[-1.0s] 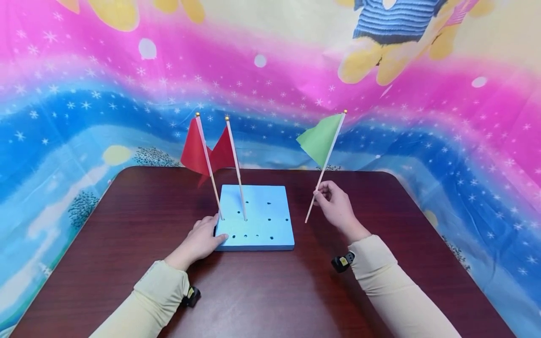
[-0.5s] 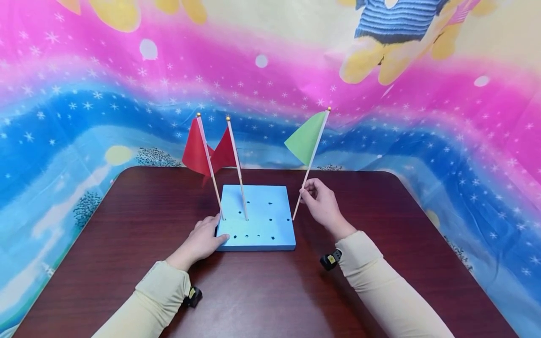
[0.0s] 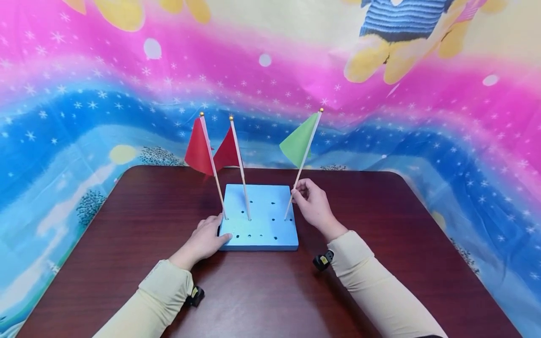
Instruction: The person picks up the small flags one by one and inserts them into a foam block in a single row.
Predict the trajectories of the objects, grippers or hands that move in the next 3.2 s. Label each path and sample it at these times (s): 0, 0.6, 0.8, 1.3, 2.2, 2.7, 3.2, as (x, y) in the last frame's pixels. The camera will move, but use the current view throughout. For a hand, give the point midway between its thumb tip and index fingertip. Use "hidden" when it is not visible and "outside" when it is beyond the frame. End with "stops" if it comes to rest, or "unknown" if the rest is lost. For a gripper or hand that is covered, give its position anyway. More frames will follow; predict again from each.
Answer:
small green flag on a stick: (304, 153) (296, 155) (292, 156) (281, 161) (279, 167) (285, 167) hidden
right hand: (295, 190) (287, 191) (284, 192) (280, 197) (279, 202) (281, 203) unknown

